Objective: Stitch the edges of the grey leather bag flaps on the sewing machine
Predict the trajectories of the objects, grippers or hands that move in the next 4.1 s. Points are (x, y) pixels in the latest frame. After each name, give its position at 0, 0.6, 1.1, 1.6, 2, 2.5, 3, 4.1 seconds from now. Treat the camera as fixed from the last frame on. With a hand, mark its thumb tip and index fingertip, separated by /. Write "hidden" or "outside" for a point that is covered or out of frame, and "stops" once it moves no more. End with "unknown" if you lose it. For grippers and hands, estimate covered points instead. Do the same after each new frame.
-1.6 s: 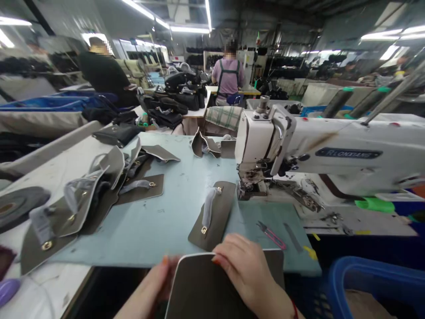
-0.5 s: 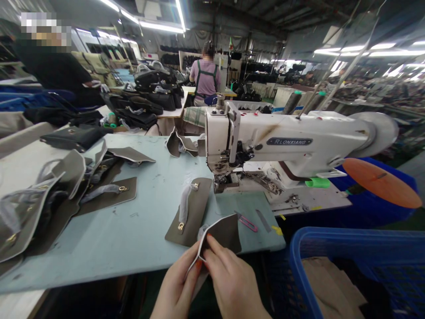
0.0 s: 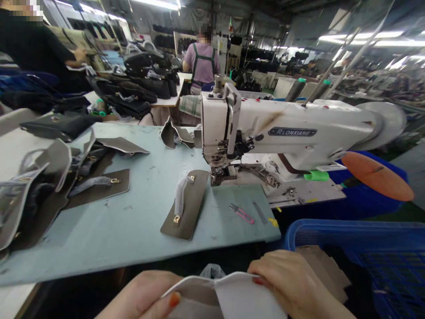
grey leather bag flap with wrapped handle: (216, 297) (204, 285) (178, 286) (184, 291) (184, 298) (177, 302) (170, 302) (179, 300)
right hand: (256, 275)/(252, 284) (263, 276)/(237, 257) (212, 255)/(204, 251) (211, 261)/(203, 264) (212, 269)/(203, 281) (198, 277)/(192, 286) (185, 272)/(179, 284) (183, 261)/(183, 274)

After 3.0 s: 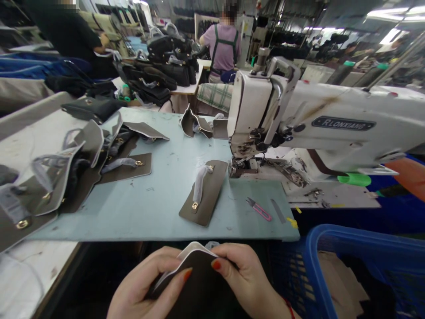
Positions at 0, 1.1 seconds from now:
left hand: (187, 269)/(186, 275) (200, 262)/(200, 274)
right hand: (211, 259)/(202, 268) (207, 247)/(206, 259)

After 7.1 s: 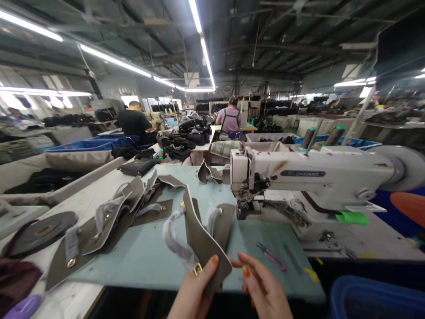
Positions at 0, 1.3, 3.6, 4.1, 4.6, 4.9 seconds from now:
grey leather bag flap with wrapped handle: (203, 244) (223, 204) (224, 193) (221, 193) (212, 204) (207, 212)
left hand: (217, 256)/(216, 259) (233, 207)/(234, 211) (234, 201)/(232, 202) (234, 204)/(231, 208) (234, 208)/(234, 215) (237, 210)/(239, 220)

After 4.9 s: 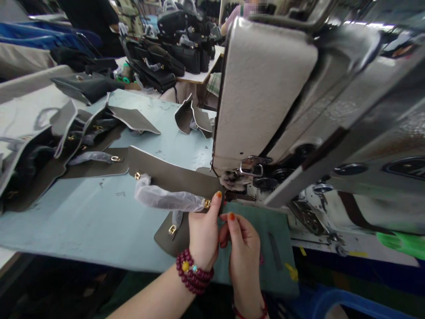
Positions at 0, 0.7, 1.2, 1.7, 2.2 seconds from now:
grey leather bag flap with wrapped handle: (174, 183) (187, 200) stops
grey leather bag flap with wrapped handle: (177, 226) (177, 226) (188, 158) (122, 148) hidden
pink thread snips: (261, 259) (249, 239) (252, 257) (205, 189) (246, 230)
left hand: (221, 192)/(220, 203) (143, 179)/(150, 174) (194, 154)/(195, 162) (132, 167)/(141, 162) (180, 202)/(190, 200)
right hand: (229, 214)/(218, 221) (253, 243)/(248, 238) (245, 250)/(247, 240) (206, 193)/(205, 195) (246, 230)/(245, 222)

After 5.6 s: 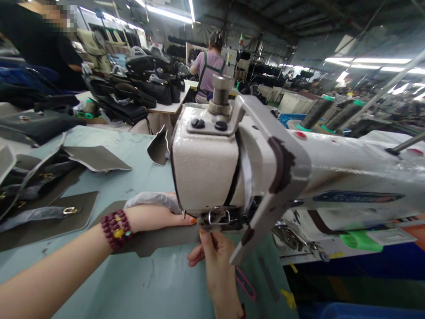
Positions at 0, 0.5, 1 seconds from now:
grey leather bag flap with wrapped handle: (156, 226) (165, 229) (153, 234)

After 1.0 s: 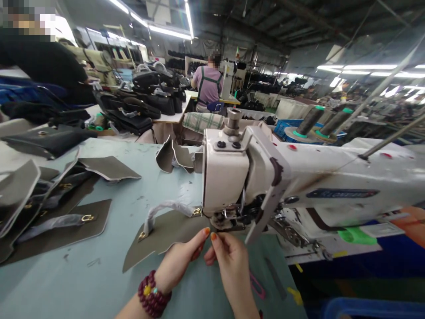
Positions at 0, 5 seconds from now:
grey leather bag flap with wrapped handle: (166, 235) (193, 290)
left hand: (205, 228)/(190, 254) (211, 224)/(211, 224)
right hand: (213, 230)/(208, 247) (209, 234)/(211, 258)

